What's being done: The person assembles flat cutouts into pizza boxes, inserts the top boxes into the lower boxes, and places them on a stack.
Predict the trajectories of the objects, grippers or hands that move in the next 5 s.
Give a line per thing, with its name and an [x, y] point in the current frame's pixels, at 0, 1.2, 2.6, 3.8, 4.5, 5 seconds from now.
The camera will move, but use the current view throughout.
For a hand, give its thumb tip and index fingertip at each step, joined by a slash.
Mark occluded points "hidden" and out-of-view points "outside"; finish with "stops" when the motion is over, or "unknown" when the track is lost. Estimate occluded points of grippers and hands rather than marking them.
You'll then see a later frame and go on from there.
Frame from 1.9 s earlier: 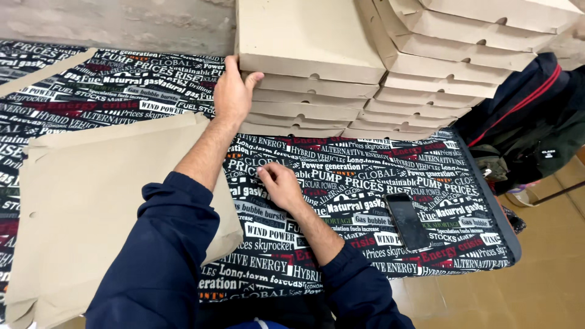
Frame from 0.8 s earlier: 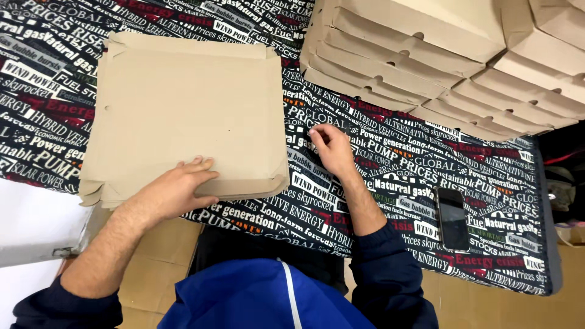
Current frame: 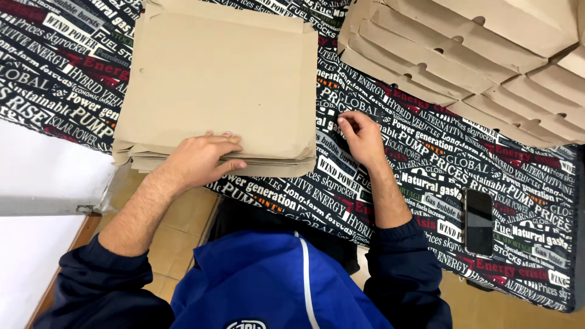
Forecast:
flat cardboard pizza box cutout with finger hole: [224, 82] [222, 91] [221, 89] hidden [222, 63] outside
left hand: [245, 167]/[241, 151] [243, 176]/[243, 149] [264, 168]/[259, 157] [214, 185]/[213, 181] [146, 116]/[136, 106] [114, 90]/[110, 87]
right hand: [340, 119]/[339, 115] [321, 130]/[320, 122] [284, 170]/[286, 156] unknown

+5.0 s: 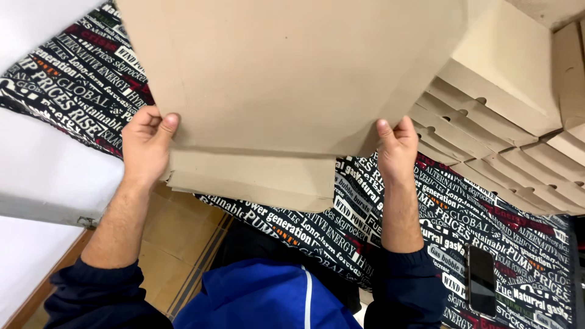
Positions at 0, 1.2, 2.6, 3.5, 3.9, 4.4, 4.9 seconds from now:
flat cardboard pizza box cutout with finger hole: [288, 59] [270, 155] [279, 166] [265, 124] [252, 55] [224, 101] [234, 142]
plain cardboard pizza box cutout: hidden hidden hidden hidden [123, 17] outside [79, 5]
left hand: [175, 115]/[172, 112] [191, 149]/[190, 136] [219, 147]/[217, 133] [191, 96]/[195, 76] [151, 55]/[152, 37] outside outside
right hand: [380, 121]/[383, 114] [347, 157]/[354, 149] [348, 154]/[356, 149] [348, 153]/[347, 152] [349, 156]/[340, 153] [324, 166]/[325, 150] [317, 174]/[320, 159]

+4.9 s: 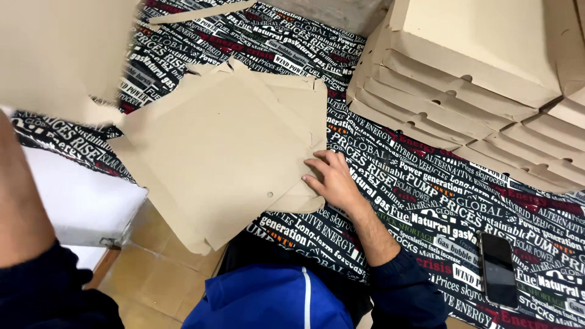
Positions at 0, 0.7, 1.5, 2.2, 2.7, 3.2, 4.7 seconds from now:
plain cardboard pizza box cutout: [55, 50] [208, 149] [213, 151] [244, 132] [249, 129] [245, 132] [252, 125]
left hand: [4, 48]/outside [144, 169]/[137, 164] [157, 191]/[150, 190] [183, 168]/[171, 152] [206, 210]/[209, 200] [209, 216]/[209, 211] [227, 199]/[228, 196]
right hand: [306, 178]/[307, 162] [301, 181]/[308, 156] [296, 176]/[296, 168] [313, 165]/[310, 157] [294, 175]/[295, 165] [292, 168]/[294, 167] [241, 216]/[246, 201]

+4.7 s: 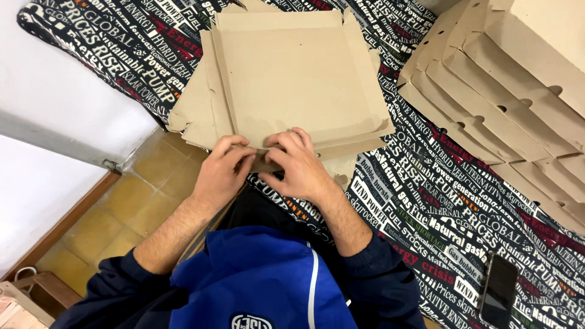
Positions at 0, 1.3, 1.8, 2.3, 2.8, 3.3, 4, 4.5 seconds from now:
plain cardboard pizza box cutout: [297, 80] [300, 79] [295, 76] [272, 61] [289, 75] [310, 85] stops
left hand: [250, 154]/[252, 152] [247, 155]/[246, 149] [228, 137]/[223, 128] [284, 139]/[286, 128] [239, 134]/[245, 124] [241, 149]/[240, 147] [247, 150]/[247, 148] [251, 148]/[252, 145]
right hand: [261, 176]/[270, 163] [261, 156]/[271, 154] [270, 148]/[275, 134] [358, 128]/[351, 107] [306, 139]/[310, 136] [295, 140]/[300, 144] [271, 143]/[279, 145] [273, 141]/[279, 144]

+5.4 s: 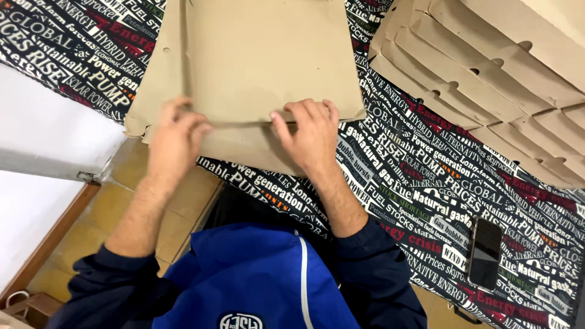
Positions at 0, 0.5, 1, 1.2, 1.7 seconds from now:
plain cardboard pizza box cutout: [267, 53] [249, 48] [236, 49] [247, 54] [277, 60]
left hand: [206, 123]/[202, 121] [263, 121]/[260, 115] [223, 108]/[222, 107] [207, 107]/[210, 101] [239, 148]/[235, 142]
right hand: [275, 114]/[284, 109] [348, 106]/[344, 85] [306, 115]/[301, 107] [280, 129]/[286, 122] [271, 131]/[275, 126]

